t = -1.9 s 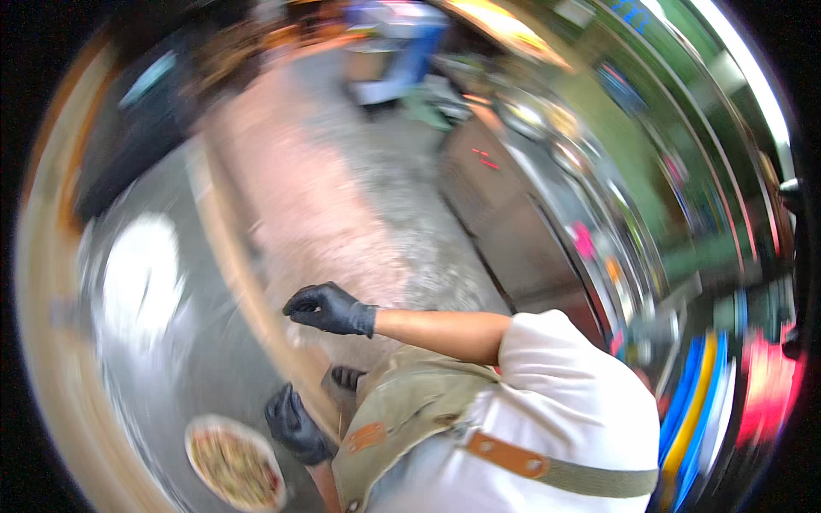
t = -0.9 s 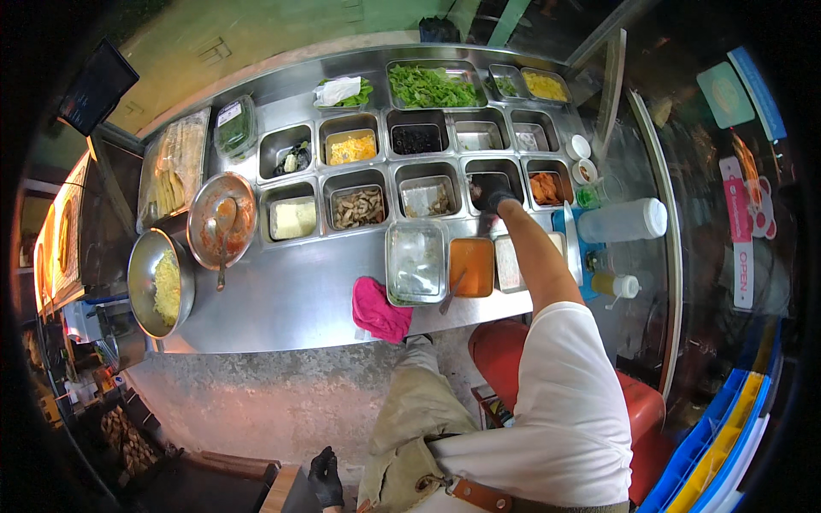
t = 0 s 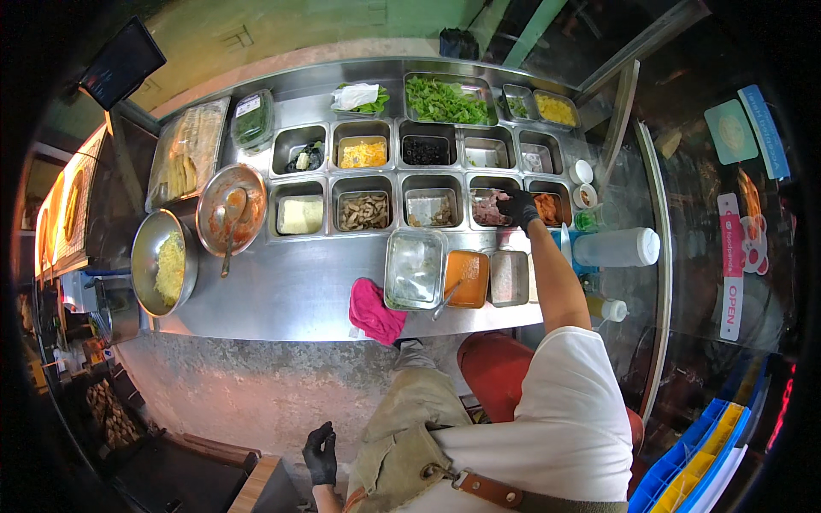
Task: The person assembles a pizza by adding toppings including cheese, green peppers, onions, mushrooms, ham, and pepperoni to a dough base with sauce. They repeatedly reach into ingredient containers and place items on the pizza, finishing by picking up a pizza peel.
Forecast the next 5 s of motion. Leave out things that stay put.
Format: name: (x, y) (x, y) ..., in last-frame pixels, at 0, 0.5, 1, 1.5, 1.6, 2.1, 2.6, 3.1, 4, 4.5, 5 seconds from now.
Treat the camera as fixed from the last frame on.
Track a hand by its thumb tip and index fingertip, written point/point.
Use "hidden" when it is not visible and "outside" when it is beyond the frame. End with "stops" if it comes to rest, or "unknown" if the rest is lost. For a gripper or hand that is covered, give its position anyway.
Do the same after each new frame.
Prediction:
handful of pink ham pieces: (502, 199) (452, 224) outside outside outside outside outside outside outside stops
left hand: (332, 437)/(330, 428) (331, 430)/(326, 420) outside outside outside outside outside outside outside outside outside
right hand: (496, 203)/(499, 193) (448, 234)/(445, 229) outside outside outside outside outside outside outside outside outside

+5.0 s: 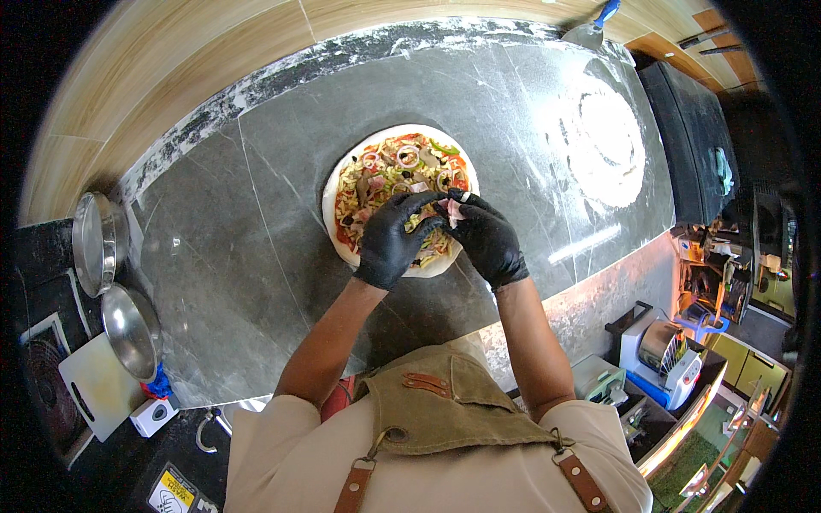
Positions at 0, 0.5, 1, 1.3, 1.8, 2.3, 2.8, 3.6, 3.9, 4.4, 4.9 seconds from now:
handful of pink ham pieces: (452, 209) (443, 182) (439, 176) (448, 165) (445, 184) (449, 191) (463, 185) (462, 210) (444, 217) (436, 231) (404, 200)
left hand: (436, 220)/(434, 198) (432, 183)/(432, 173) (429, 172)/(430, 159) (391, 169)/(387, 163) (445, 192)/(445, 171) (432, 191)/(436, 181) (362, 166)/(367, 153) (412, 208)/(411, 199) (408, 248)/(407, 239) (425, 244)/(430, 224) (359, 199)/(363, 183)
right hand: (459, 206)/(451, 201) (447, 186)/(441, 173) (447, 166)/(438, 163) (436, 168)/(440, 169) (458, 189)/(451, 176) (457, 200)/(455, 187) (456, 195)/(458, 184) (457, 225)/(456, 203) (450, 232)/(450, 217) (449, 241)/(440, 226) (437, 220)/(425, 198)

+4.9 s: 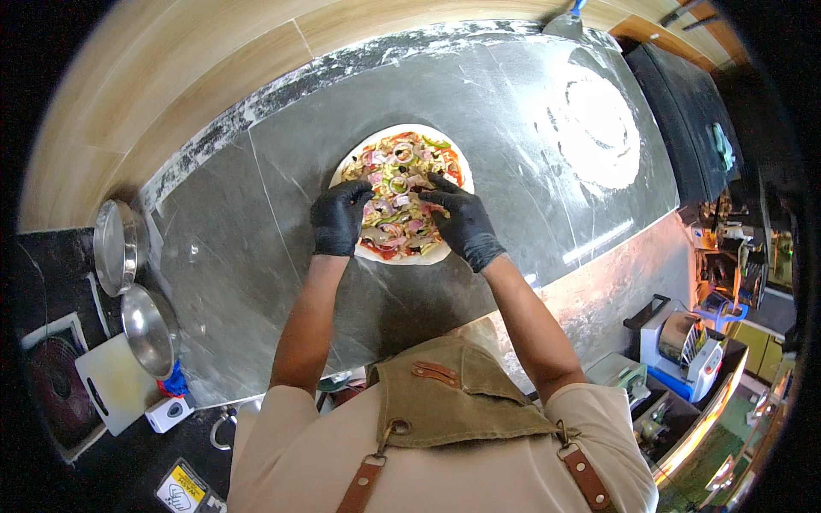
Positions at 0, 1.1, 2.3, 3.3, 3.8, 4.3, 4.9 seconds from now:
stack of pepperoni slices: hidden outside outside outside (574, 456) (480, 295) (415, 214)
left hand: (363, 196)/(365, 181) (522, 425)/(528, 422) (511, 471)/(513, 468) outside (556, 431)/(568, 418) (452, 283)/(461, 256) (406, 231)/(409, 211)
right hand: (435, 210)/(422, 190) outside outside outside (567, 429)/(576, 412) (476, 267)/(460, 254) (418, 231)/(411, 205)

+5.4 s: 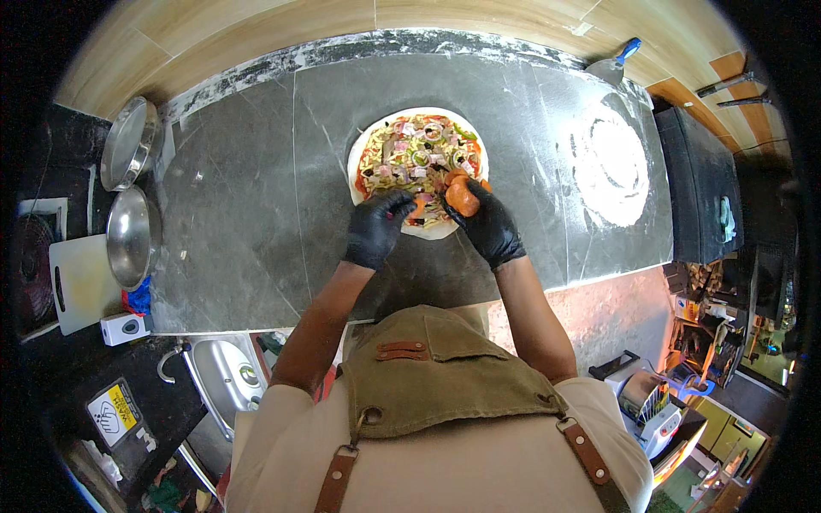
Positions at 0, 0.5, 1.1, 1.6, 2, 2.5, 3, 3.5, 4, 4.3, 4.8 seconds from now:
stack of pepperoni slices: (462, 195) (443, 209) (429, 183) (424, 190) (419, 187) (436, 179) (451, 170) (457, 182) (473, 180) (478, 185) (494, 203)
left hand: (410, 207)/(407, 201) (428, 212)/(432, 194) (381, 179)/(380, 171) (389, 184)/(384, 165) (400, 187)/(397, 173) (380, 142)/(374, 124) (414, 128)/(413, 124) (451, 177)/(455, 161) (459, 161)/(464, 156) (451, 130)/(452, 121) (464, 186)/(464, 178)
right hand: (470, 184)/(455, 175) (453, 196)/(437, 188) (426, 188)/(427, 172) (414, 205)/(424, 173) (417, 192)/(416, 173) (440, 176)/(435, 166) (441, 181)/(447, 162) (448, 196)/(448, 179) (482, 180)/(469, 169) (486, 182)/(477, 172) (495, 202)/(489, 190)

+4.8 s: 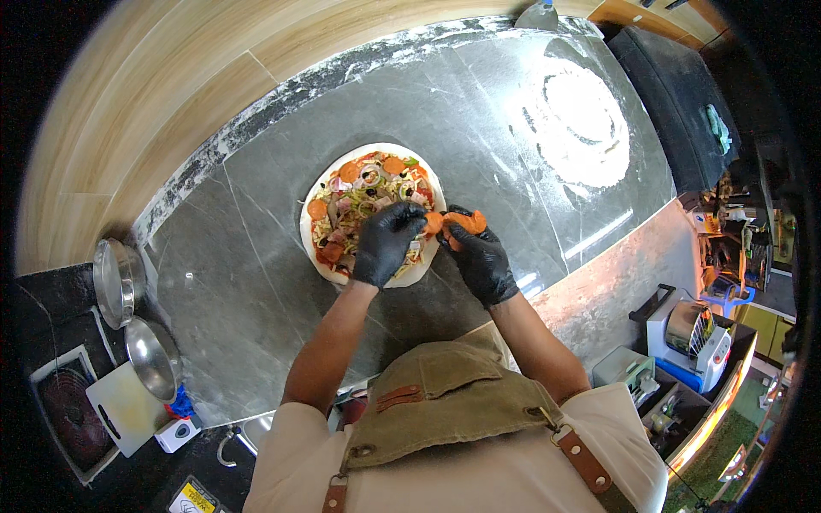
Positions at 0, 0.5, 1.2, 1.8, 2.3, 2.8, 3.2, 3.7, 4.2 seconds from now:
stack of pepperoni slices: (459, 224) (460, 232) (463, 233) (430, 223) (428, 220) (426, 224) (510, 266) (557, 380) outside
left hand: (421, 220)/(419, 210) (431, 222)/(428, 206) (408, 238)/(404, 231) (420, 246)/(419, 233) (358, 220)/(353, 210) (402, 228)/(401, 218) (381, 198)/(374, 188) (447, 316)/(451, 305) (511, 453)/(516, 449)
right hand: (459, 225)/(450, 210) (465, 227)/(450, 217) (469, 225)/(454, 217) (438, 219)/(420, 209) (429, 217)/(418, 206) (420, 218)/(414, 209) (518, 262)/(506, 245) (564, 382)/(563, 370) outside

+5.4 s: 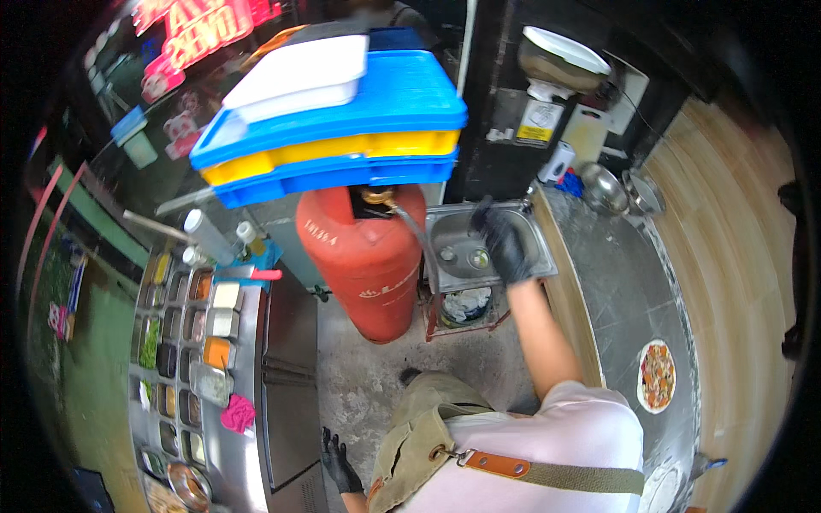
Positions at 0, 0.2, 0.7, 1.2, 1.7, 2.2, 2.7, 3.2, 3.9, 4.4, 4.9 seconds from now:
white paper towels: (545, 90) (545, 90) (536, 140) (520, 104) (490, 225) (474, 237) (442, 263) (470, 255) (460, 297) (486, 347) hidden
left hand: (330, 443)/(324, 430) (329, 426)/(319, 411) (397, 402)/(387, 393) (423, 386)/(415, 376) (496, 263)/(472, 234) (496, 258)/(484, 240) (421, 278)/(425, 258) (501, 282)/(475, 252) (431, 298)/(439, 300) (474, 357)/(464, 341) (359, 460)/(356, 476)
right hand: (495, 215)/(484, 204) (551, 122)/(544, 117) (530, 131)/(534, 124) (528, 111)/(526, 105) (489, 260)/(482, 240) (492, 242)/(458, 250) (453, 253)/(420, 252) (472, 267)/(445, 253) (467, 328)/(451, 319) (493, 330)/(485, 326) (441, 338)/(442, 341)

